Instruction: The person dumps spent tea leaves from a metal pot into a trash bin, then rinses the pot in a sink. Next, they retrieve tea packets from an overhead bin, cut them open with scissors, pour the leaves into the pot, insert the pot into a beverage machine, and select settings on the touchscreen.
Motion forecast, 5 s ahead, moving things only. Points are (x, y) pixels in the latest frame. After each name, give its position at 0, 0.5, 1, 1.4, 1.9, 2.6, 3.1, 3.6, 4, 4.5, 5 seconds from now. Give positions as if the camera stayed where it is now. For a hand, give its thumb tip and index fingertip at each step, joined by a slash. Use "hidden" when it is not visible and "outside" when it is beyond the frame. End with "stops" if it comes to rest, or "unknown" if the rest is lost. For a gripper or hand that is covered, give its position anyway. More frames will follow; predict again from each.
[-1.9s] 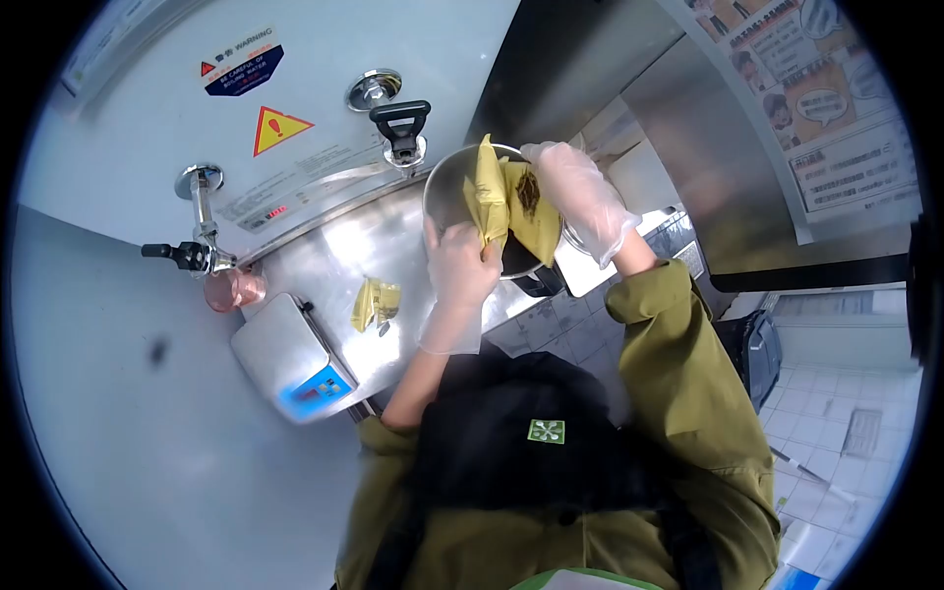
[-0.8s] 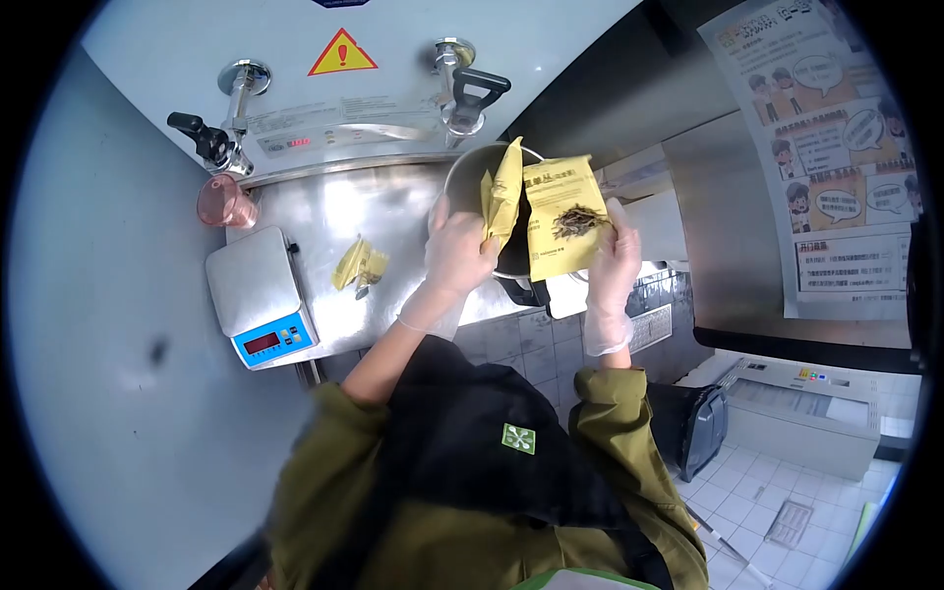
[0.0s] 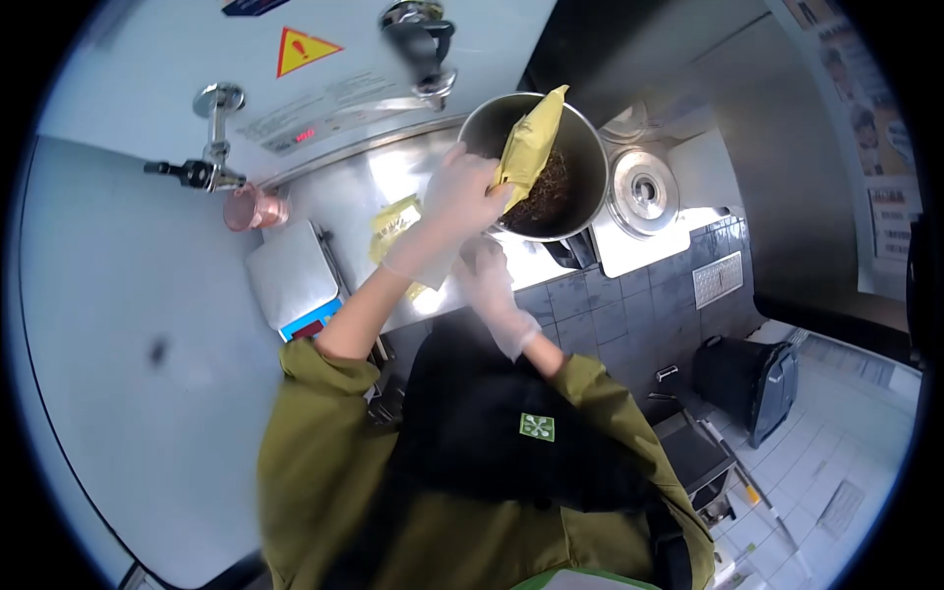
yellow tea packet: (401, 243) (426, 243) stops
yellow tea packet: (537, 143) (577, 148) (570, 143) (575, 144) (573, 171) (587, 155) (587, 160) (584, 163) (577, 161) (607, 184) (446, 228)
yellow tea packet: (515, 153) (546, 153) (514, 142) (517, 147) (548, 166) (533, 157) (520, 151) (526, 159) (522, 162) (543, 177) (419, 264)
left hand: (508, 186)/(499, 173) (552, 210)/(535, 205) (523, 166)/(511, 174) (517, 165)/(509, 176) (549, 137)/(538, 157) (545, 212)/(525, 240) (541, 213)/(524, 230) (530, 217)/(518, 213) (524, 217)/(512, 214) (568, 226)/(564, 220) (496, 313)/(489, 299)
right hand: (465, 263)/(472, 243) (586, 170)/(610, 142) (612, 151)/(621, 117) (607, 153)/(613, 123) (598, 149)/(598, 128) (610, 228)/(636, 176) (611, 227)/(633, 181) (607, 234)/(629, 190) (602, 221)/(617, 179) (615, 229)/(608, 199) (505, 304)/(483, 268)

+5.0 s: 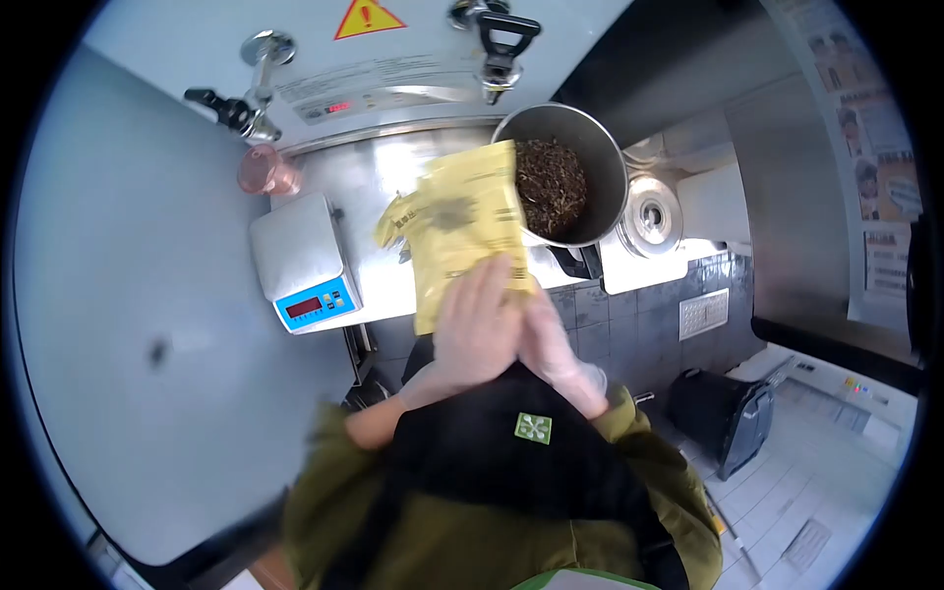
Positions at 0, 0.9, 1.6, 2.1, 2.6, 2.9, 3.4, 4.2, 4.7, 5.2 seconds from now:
steel pot with black handle: (558, 176) (553, 176) (632, 351) (812, 452) (844, 363) (837, 295) (838, 258) (856, 245) stops
yellow tea packet: (490, 214) (453, 208) (485, 235) (512, 271) (512, 271) (512, 271) (512, 271) hidden hidden hidden
yellow tea packet: (460, 243) (424, 221) (435, 215) (466, 241) stops
round steel lid: (651, 215) (651, 215) (651, 215) (651, 215) (651, 215) (651, 215) (651, 215) (654, 250) (683, 190) (724, 204)
left hand: (514, 307)/(511, 292) (456, 267)/(454, 243) (450, 262)/(451, 242) (449, 248)/(444, 229) (449, 301)/(438, 276) (464, 290)/(450, 262) (631, 281)/(637, 258) (666, 285)/(666, 239) (679, 192)/(677, 182) (615, 137)/(582, 126)
right hand: (526, 299)/(505, 262) (588, 251)/(574, 258) (663, 442)/(655, 432) (800, 523)/(801, 513) (862, 436)/(858, 429) (880, 364)/(872, 350) (877, 332)/(872, 304) (683, 267)/(694, 240) (700, 186)/(699, 177) (775, 270)/(790, 269)

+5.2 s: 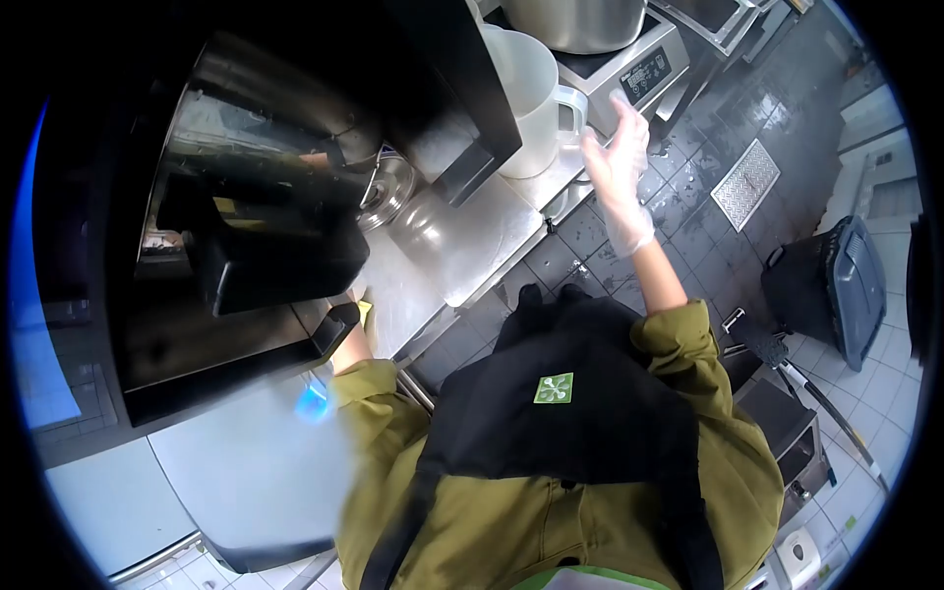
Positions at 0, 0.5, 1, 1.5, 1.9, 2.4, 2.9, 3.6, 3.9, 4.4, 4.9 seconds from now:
translucent plastic pitcher: (524, 103) (544, 105) (476, 197) (440, 224) (333, 314) stops
left hand: (334, 212)/(323, 221) (331, 233)/(325, 240) (330, 249)/(329, 252) (358, 284)/(360, 274) (352, 300)/(356, 288) (351, 310)/(359, 300) (354, 311)/(364, 309) (364, 307)/(370, 305) (363, 303)/(363, 296) (372, 298)/(366, 291) (371, 297)/(373, 291)
right hand: (591, 130)/(614, 101) (586, 116)/(584, 97) (533, 170)/(526, 148) (483, 183)/(474, 152) (539, 131)/(219, 52) (118, 412)/(57, 418) (106, 378)/(92, 436) unknown

